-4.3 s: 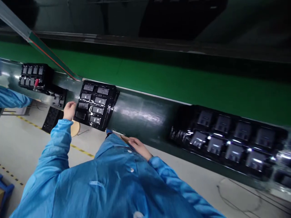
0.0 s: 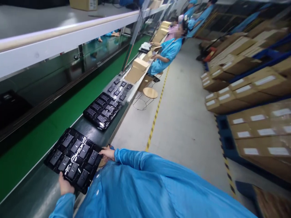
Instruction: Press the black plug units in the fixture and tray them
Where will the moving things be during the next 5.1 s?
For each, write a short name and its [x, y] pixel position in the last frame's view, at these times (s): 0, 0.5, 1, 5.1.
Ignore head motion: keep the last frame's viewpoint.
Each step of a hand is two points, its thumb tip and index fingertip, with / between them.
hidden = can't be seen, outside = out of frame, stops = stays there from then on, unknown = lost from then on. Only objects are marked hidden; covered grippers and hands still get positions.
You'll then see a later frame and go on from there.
black tray of plug units: [74, 159] [82, 148] [87, 138] [105, 125]
clear plastic tray of black devices: [119, 89] [119, 89] [119, 89] [128, 94]
right hand: [99, 154]/[99, 150] [103, 142]/[103, 143] [106, 137]/[106, 138] [138, 88]/[137, 89]

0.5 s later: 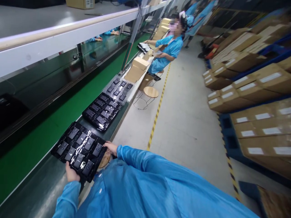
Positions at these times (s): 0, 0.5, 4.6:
black tray of plug units: [80, 150] [85, 140] [103, 126]
clear plastic tray of black devices: [119, 88] [119, 88] [128, 93]
left hand: [70, 161]/[74, 156] [74, 151]/[77, 148] [132, 103]/[133, 108]
right hand: [102, 143]/[103, 145] [105, 138]/[105, 139] [138, 87]/[137, 88]

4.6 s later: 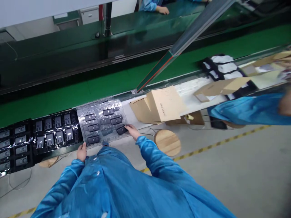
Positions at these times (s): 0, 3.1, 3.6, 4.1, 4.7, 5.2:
clear plastic tray of black devices: [103, 123] [106, 116] [110, 117] [109, 117] [105, 115] [104, 113]
right hand: [126, 124]/[127, 124] [120, 114]/[119, 115] [125, 117]/[123, 118] [125, 116]/[123, 118] [122, 112]/[122, 113] unknown

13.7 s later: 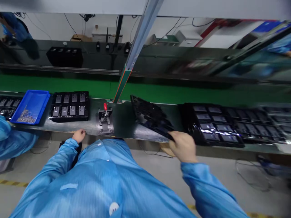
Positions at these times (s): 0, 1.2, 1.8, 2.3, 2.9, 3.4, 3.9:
empty black plastic tray: [152, 117] [137, 121] [141, 131] [144, 129] [140, 130] [139, 132] [139, 130]
left hand: [84, 133]/[85, 133] [94, 136]/[94, 136] [132, 136]/[130, 137] [140, 136]/[135, 139] [135, 134]/[132, 136] [134, 137]/[133, 138] [131, 137]/[128, 137]
right hand: [171, 138]/[166, 133] [155, 135]/[155, 132] [157, 149]/[157, 147] [155, 147]/[155, 145] [156, 143]/[156, 145] [159, 141]/[156, 142] [158, 137]/[158, 136]

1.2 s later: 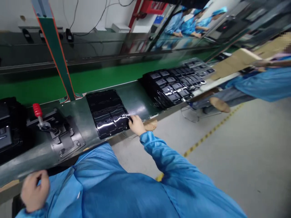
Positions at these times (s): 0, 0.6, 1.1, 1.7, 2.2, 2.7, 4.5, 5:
empty black plastic tray: [108, 113] [115, 122] [117, 119] [114, 122] [113, 126] [113, 122] [110, 115] [108, 114]
left hand: [47, 171]/[48, 169] [106, 136]/[105, 139] [114, 134]/[110, 142] [107, 133]/[105, 136] [108, 138]/[108, 139] [104, 138]/[103, 140] unknown
right hand: [131, 121]/[129, 116] [139, 136]/[138, 132] [136, 135]/[136, 132] [135, 129]/[136, 131] [137, 125]/[135, 127] [134, 121]/[134, 120] [125, 118]/[126, 118] unknown

